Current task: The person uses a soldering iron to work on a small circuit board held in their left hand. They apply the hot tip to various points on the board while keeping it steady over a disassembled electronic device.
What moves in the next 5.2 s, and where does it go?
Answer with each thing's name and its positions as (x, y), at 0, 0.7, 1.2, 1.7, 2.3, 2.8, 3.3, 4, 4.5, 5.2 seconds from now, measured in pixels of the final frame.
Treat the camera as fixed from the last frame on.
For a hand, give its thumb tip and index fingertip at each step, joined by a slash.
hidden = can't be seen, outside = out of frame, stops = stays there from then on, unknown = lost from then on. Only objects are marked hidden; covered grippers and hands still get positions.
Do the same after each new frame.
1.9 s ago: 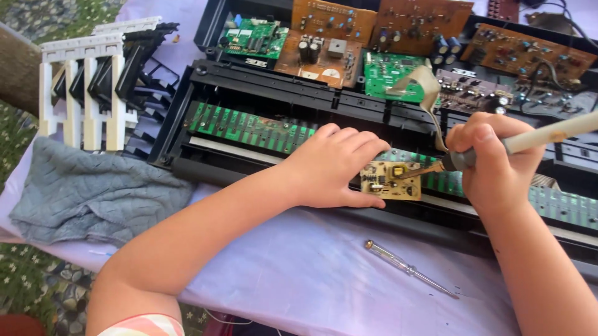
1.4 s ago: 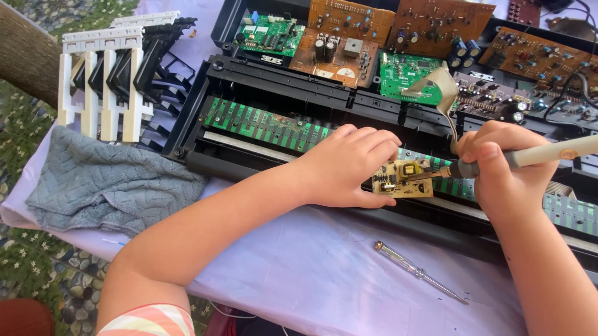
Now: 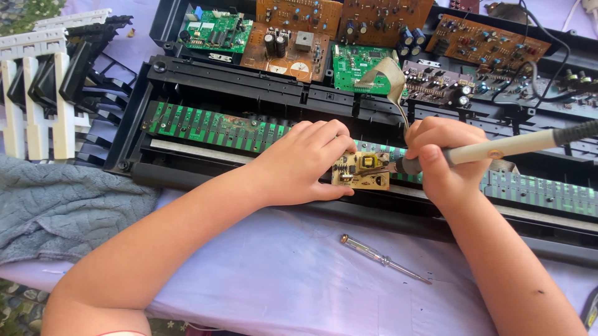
white and grey soldering iron: (477, 152) (484, 141) (483, 140) (479, 127) (477, 126) (491, 124) (486, 136) (469, 150) (472, 150) (466, 153)
right hand: (426, 147)/(409, 159) (433, 125)/(420, 149) (434, 123)/(421, 147) (428, 116)/(419, 145) (426, 116)/(418, 145) (444, 112)/(431, 139) (446, 126)/(423, 146) (425, 159)/(399, 160) (433, 153)/(402, 157) (415, 162)/(396, 159)

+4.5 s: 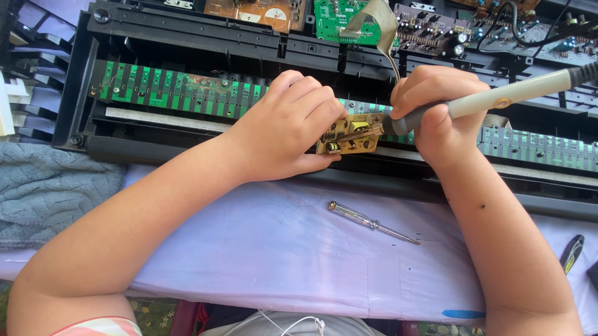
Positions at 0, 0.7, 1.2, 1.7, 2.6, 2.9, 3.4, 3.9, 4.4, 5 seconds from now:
white and grey soldering iron: (474, 104) (466, 108) (481, 101) (477, 101) (479, 97) (470, 101) (474, 99) (456, 104) (468, 97) (483, 87)
right hand: (430, 109)/(393, 115) (410, 120)/(387, 119) (427, 99)/(406, 108) (416, 93)/(404, 106) (415, 85)/(407, 106) (411, 95)/(402, 108) (408, 86)/(402, 108) (389, 108)/(381, 111) (402, 87)/(394, 98) (430, 67)/(409, 89)

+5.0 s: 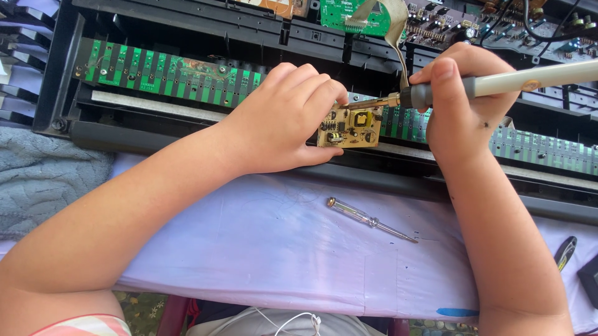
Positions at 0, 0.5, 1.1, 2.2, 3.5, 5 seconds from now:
white and grey soldering iron: (497, 84) (485, 88) (498, 83) (470, 126) (508, 99) (520, 56)
small tan circuit board with yellow transformer: (349, 127) (349, 126) (350, 126) (349, 125) (350, 126) (361, 130)
left hand: (338, 151)/(336, 105) (339, 153)/(344, 87) (337, 154)/(334, 103) (337, 154)/(332, 103) (338, 153)/(333, 103) (338, 150)/(350, 111)
right hand: (444, 60)/(418, 83) (433, 71)/(408, 86) (451, 56)/(415, 82) (406, 112)/(392, 105) (471, 70)/(431, 91) (485, 59)/(463, 58)

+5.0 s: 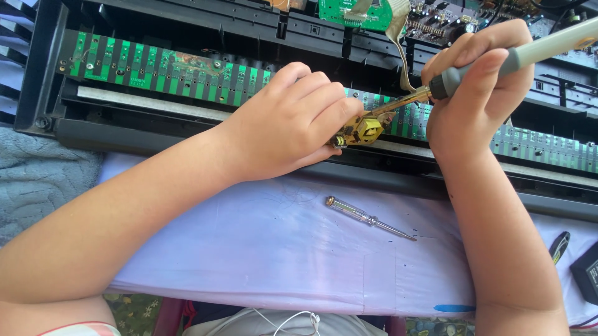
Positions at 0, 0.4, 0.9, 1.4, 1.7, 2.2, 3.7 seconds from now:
white and grey soldering iron: (528, 54) (520, 58) (528, 61) (532, 56) (537, 60) (534, 73) (498, 85)
small tan circuit board with yellow transformer: (362, 129) (361, 130) (362, 130) (361, 129) (359, 130) (353, 109) (349, 107)
left hand: (337, 149)/(350, 109) (338, 147)/(353, 112) (337, 149)/(353, 110) (340, 147)/(353, 109) (343, 149)/(350, 106) (345, 127)/(339, 87) (340, 124)/(328, 87)
right hand: (493, 57)/(467, 55) (493, 58)/(468, 64) (498, 56)/(472, 63) (494, 42)/(479, 64) (499, 45)/(491, 68) (503, 52)/(483, 63) (456, 65)/(455, 72)

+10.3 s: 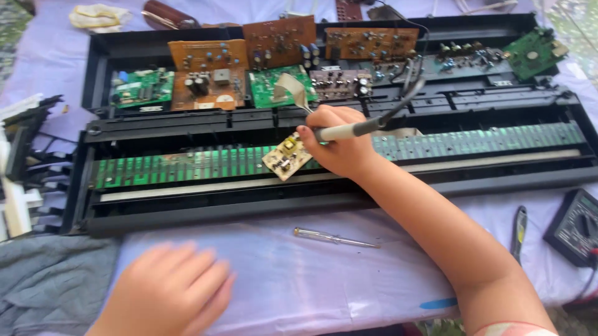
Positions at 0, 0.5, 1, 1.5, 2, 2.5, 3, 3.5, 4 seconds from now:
white and grey soldering iron: (342, 133) (366, 127) (369, 127) (374, 121) (373, 114) (373, 112) (379, 109) (372, 104) (372, 101)
left hand: (241, 256)/(220, 263) (299, 171)/(276, 140) (299, 173)/(276, 149) (296, 171)/(278, 142) (292, 168)/(280, 146) (289, 171)/(283, 143) (289, 170)/(285, 139) (287, 169)/(286, 135) (286, 169)/(290, 138)
right hand: (302, 127)/(313, 131) (318, 122)/(327, 127) (330, 120)/(338, 123) (338, 116)/(344, 117) (338, 110)/(345, 116) (333, 112)/(336, 119) (352, 111)/(344, 105) (341, 109)/(335, 103) (344, 106)/(337, 104)

